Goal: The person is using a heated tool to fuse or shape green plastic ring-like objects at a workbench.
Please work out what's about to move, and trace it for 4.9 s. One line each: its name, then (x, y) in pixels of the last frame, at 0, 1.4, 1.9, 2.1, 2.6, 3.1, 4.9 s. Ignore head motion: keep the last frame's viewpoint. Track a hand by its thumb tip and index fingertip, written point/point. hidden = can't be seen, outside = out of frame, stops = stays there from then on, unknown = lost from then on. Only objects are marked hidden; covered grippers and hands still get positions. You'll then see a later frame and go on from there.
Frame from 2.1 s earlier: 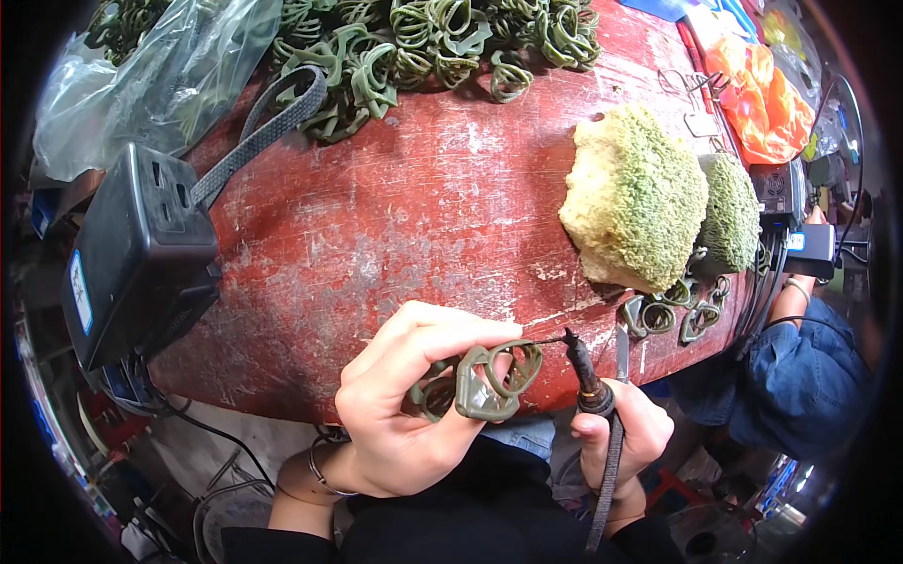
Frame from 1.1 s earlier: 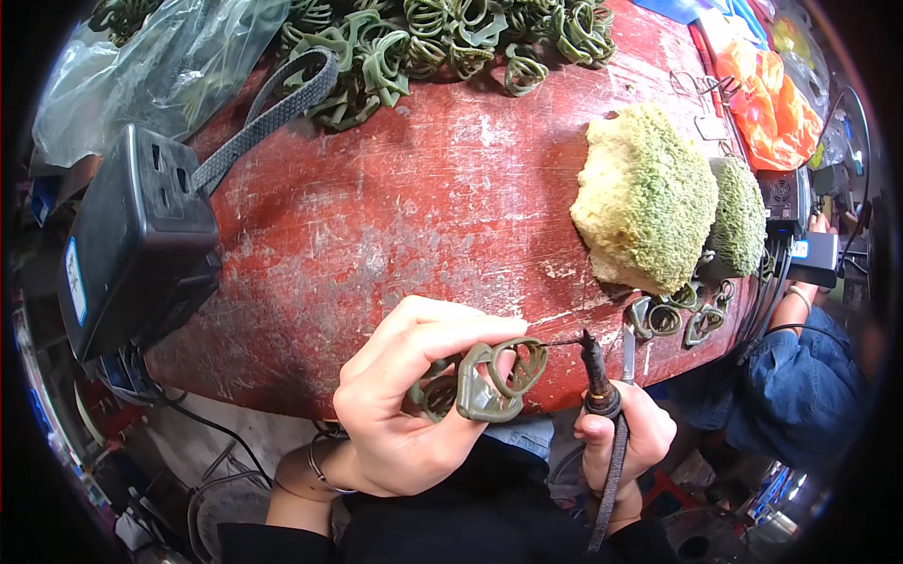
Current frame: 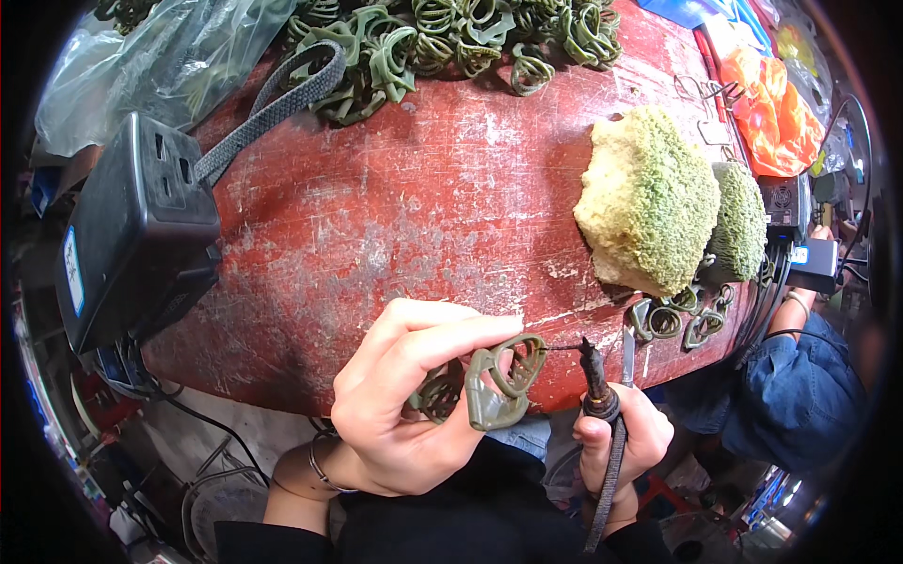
black soldering iron: (598, 391) (605, 395) (600, 395) (599, 394) (602, 396) (655, 343) (613, 389)
flat metal file blade: (617, 446) (622, 447) (618, 447) (617, 447) (618, 446) (653, 420) (630, 435)
left hand: (494, 369)/(501, 320) (493, 368)/(501, 322) (492, 372)/(492, 322) (493, 370)/(491, 324) (484, 367)/(484, 319) (486, 365)/(482, 321) unknown
right hand: (560, 420)/(592, 396) (568, 426)/(593, 398) (562, 425)/(592, 397) (560, 425)/(590, 398) (561, 423)/(591, 397) (623, 366)/(661, 359) (569, 412)/(610, 383)

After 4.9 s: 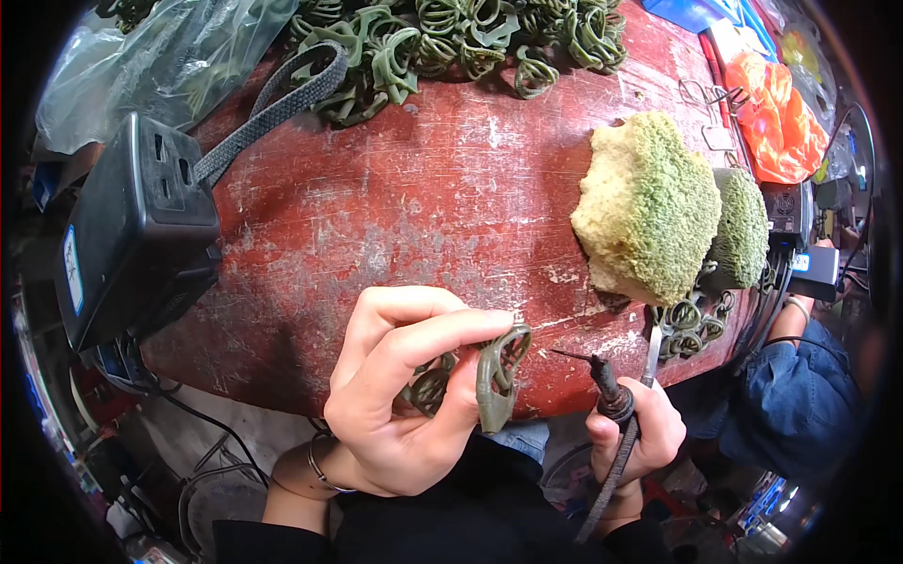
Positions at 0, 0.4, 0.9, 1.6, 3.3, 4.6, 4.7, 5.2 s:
black soldering iron: (612, 395) (627, 386) (658, 364) (718, 322) hidden (597, 396) stops
flat metal file blade: (628, 441) (635, 436) (655, 428) (690, 410) hidden (612, 449) stops
green plastic ring with angular loop: hidden (507, 376) (498, 373) (474, 372) (513, 385) stops
bunch of green plastic rings: hidden (432, 383) (432, 381) (411, 379) (439, 395) stops
right hand: (567, 417)/(610, 389) (579, 406)/(618, 384) (617, 378)/(656, 366) (694, 348)/(718, 352) unknown

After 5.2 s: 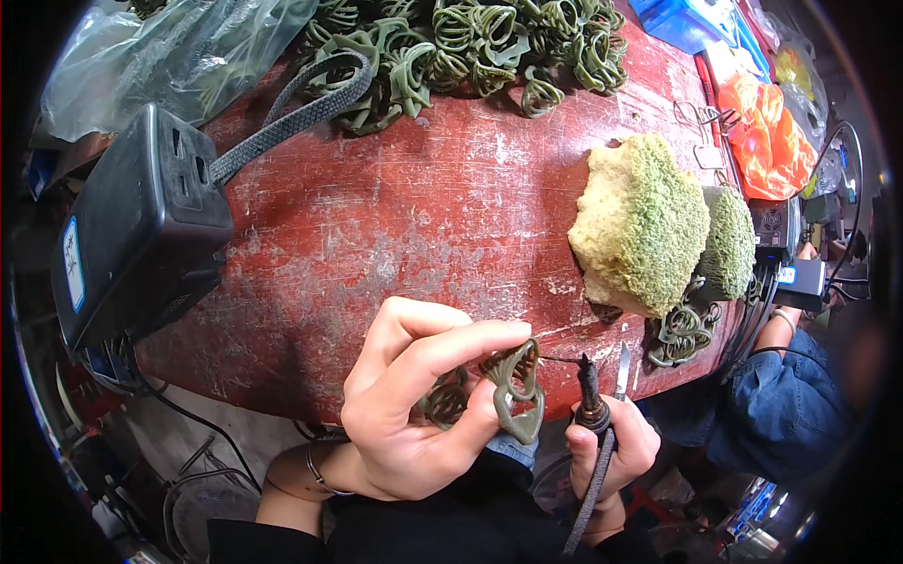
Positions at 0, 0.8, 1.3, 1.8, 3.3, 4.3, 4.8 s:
black soldering iron: (591, 402) (586, 399) (588, 398) (587, 399) (583, 78) (693, 378) (677, 376)
flat metal file blade: (605, 451) (603, 452) (602, 451) (602, 452) (600, 186) (660, 477) (647, 462)
bunch of green plastic rings: (443, 399) (441, 400) (439, 400) (437, 401) (404, 363) (456, 402) (472, 401)
right hand: (550, 424)/(586, 403) (550, 422)/(585, 401) (549, 421)/(585, 400) (549, 422)/(584, 403) (563, 119)/(568, 123) (613, 433)/(595, 413) (579, 420)/(584, 395)

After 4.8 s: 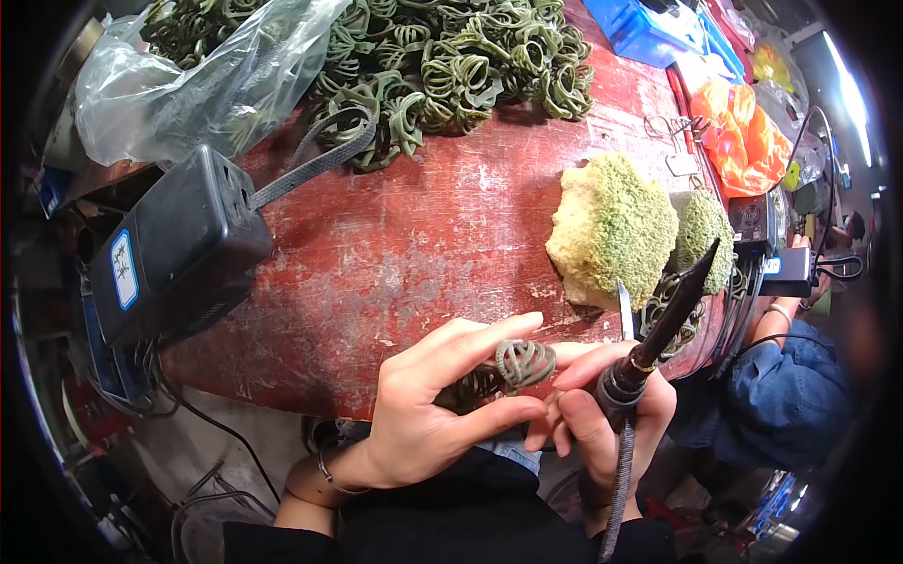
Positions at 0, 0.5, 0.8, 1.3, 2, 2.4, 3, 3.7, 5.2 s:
black soldering iron: (645, 355) (643, 339) (639, 349) (563, 405) (549, 406) (547, 406) (549, 404) stops
flat metal file blade: (626, 434) (626, 436) (627, 434) (590, 444) stops
green plastic lattice ring: (523, 364) (503, 361) (496, 355) (478, 353) stops
bunch of green plastic rings: (467, 388) (442, 382) (439, 377) (424, 370) (416, 372) stops
left hand: (534, 402)/(524, 325) (516, 392)/(503, 324) (501, 377)/(495, 316) (461, 365)/(479, 311) (460, 369)/(471, 311) (460, 372)/(473, 314) (464, 353)/(466, 319) (462, 363)/(470, 315) (452, 356)/(462, 317)
right hand: (560, 399)/(563, 377) (625, 368)/(644, 350) (611, 375)/(633, 362) (531, 425)/(568, 393) stops

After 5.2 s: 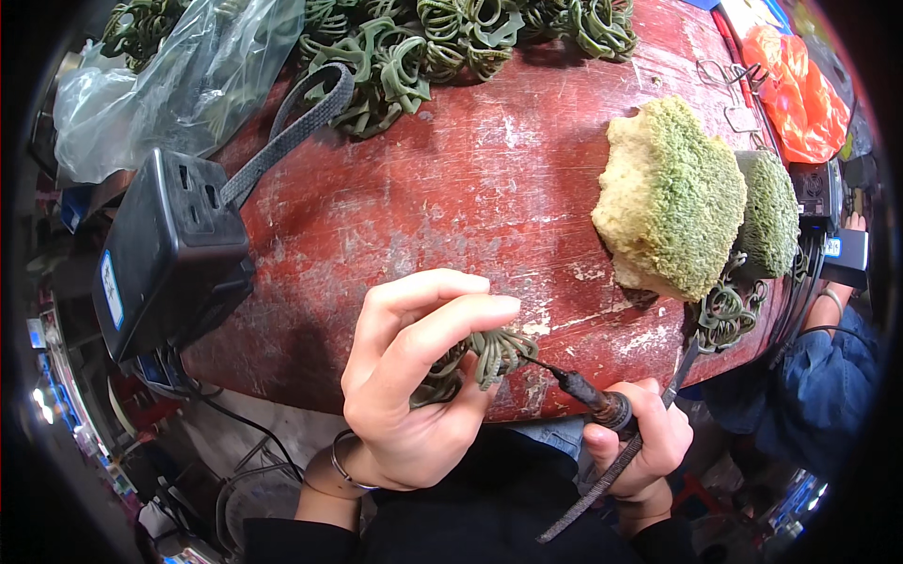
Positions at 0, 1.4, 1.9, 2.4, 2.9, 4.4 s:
black soldering iron: (597, 400) (613, 401) (601, 401) (591, 398) (591, 397) (693, 329)
flat metal file blade: (629, 450) (638, 449) (631, 450) (626, 447) (625, 446) (669, 426)
right hand: (562, 429)/(609, 392) (573, 426)/(613, 391) (563, 427)/(607, 389) (557, 426)/(603, 388) (555, 424)/(604, 388) (671, 356)/(692, 350)

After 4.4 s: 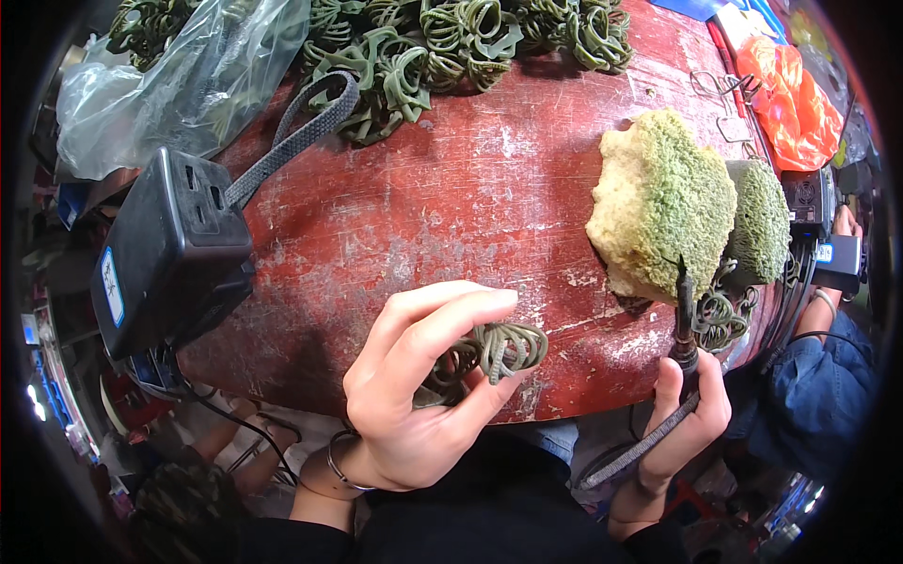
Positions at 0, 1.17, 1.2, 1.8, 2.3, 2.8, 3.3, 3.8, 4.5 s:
black soldering iron: (684, 336) (589, 397) (590, 398) (582, 399) (616, 403) (597, 405) (594, 404) (588, 402) (597, 402)
flat metal file blade: (660, 430) (621, 449) (621, 449) (619, 448) (635, 450) (626, 449) stops
left hand: (507, 363)/(494, 302) (508, 370)/(500, 295) (507, 371)/(499, 296) (506, 369)/(498, 296) (495, 362)/(490, 299) (504, 359)/(489, 294) (513, 360)/(489, 293) (488, 356)/(483, 291) (507, 356)/(487, 289)
right hand: (662, 361)/(683, 356) (549, 425)/(599, 387) (550, 425)/(599, 387) (549, 427)/(597, 388) (568, 431)/(604, 395) (561, 430)/(604, 392) stops

